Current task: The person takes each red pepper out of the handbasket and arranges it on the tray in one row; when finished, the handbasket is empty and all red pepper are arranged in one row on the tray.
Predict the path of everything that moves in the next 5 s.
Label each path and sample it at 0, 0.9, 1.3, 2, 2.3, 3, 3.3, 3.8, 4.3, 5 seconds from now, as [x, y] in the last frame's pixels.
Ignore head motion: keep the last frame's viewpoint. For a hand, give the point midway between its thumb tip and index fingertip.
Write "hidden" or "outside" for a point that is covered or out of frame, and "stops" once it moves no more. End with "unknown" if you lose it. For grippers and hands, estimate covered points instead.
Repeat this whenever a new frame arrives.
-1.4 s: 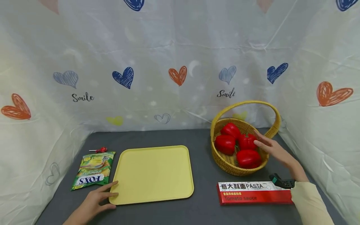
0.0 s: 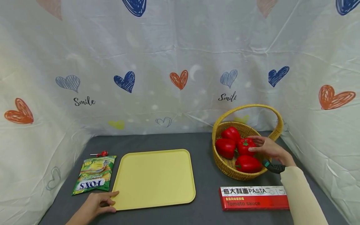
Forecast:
red bell pepper: [246, 147] [249, 140] [243, 144] [202, 154] [184, 155] [155, 152] [142, 152] [130, 152] [127, 153] [127, 153]
right hand: [248, 142] [252, 136] [245, 140] [204, 148] [185, 150] [155, 148] [143, 148] [129, 149] [127, 149] [130, 149]

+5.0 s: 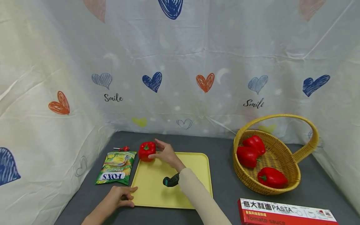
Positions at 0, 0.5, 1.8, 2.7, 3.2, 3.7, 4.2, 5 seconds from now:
red bell pepper: [272, 178] [272, 178] [272, 178] [271, 176] [270, 167] [270, 164] [272, 164] [247, 163]
right hand: [150, 147] [182, 150] [271, 162] [266, 174] [273, 163] [273, 159] [275, 159] [250, 158]

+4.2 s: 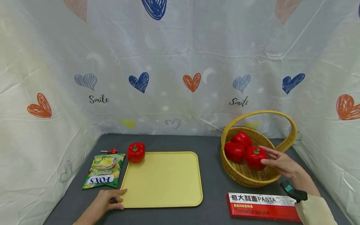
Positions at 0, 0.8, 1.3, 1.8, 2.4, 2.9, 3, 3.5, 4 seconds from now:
red bell pepper: [256, 158] [233, 158] [209, 155] [187, 154] [172, 153] [160, 152] [158, 152] [153, 152] [153, 152]
right hand: [259, 154] [236, 154] [212, 152] [188, 151] [173, 151] [162, 149] [160, 149] [154, 149] [155, 151]

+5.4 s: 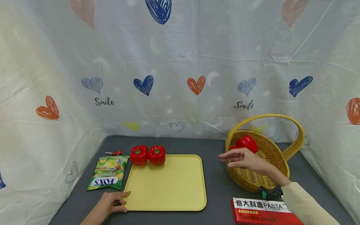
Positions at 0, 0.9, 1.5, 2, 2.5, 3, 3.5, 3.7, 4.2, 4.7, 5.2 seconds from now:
red bell pepper: [247, 143] [247, 143] [246, 145] [246, 145] [249, 149] [254, 149] [257, 148] [258, 147] [256, 148] [245, 153] [222, 159]
right hand: [224, 160] [252, 138] [248, 136] [247, 141] [250, 146] [256, 148] [259, 145] [259, 144] [259, 146] [247, 150] [222, 156]

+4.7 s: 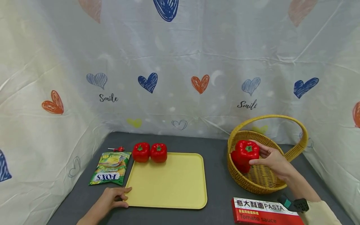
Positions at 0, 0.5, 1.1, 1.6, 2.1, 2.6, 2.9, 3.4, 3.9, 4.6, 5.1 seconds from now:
red bell pepper: [247, 153] [225, 157] [200, 156] [185, 153] [176, 152] stops
right hand: [250, 150] [225, 155] [200, 153] [184, 151] [175, 150] [175, 149] [183, 148] [223, 158] [257, 160] [247, 160] [246, 158]

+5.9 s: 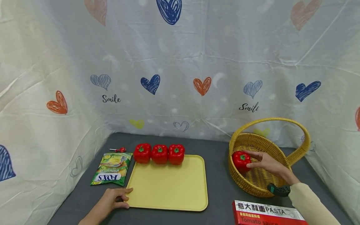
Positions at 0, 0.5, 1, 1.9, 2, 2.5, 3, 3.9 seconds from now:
red bell pepper: [241, 161] [242, 161] [244, 161] [237, 161] [234, 161] [214, 164] [201, 160] [194, 155]
right hand: [244, 158] [244, 158] [247, 157] [240, 156] [236, 156] [216, 160] [202, 156] [194, 152]

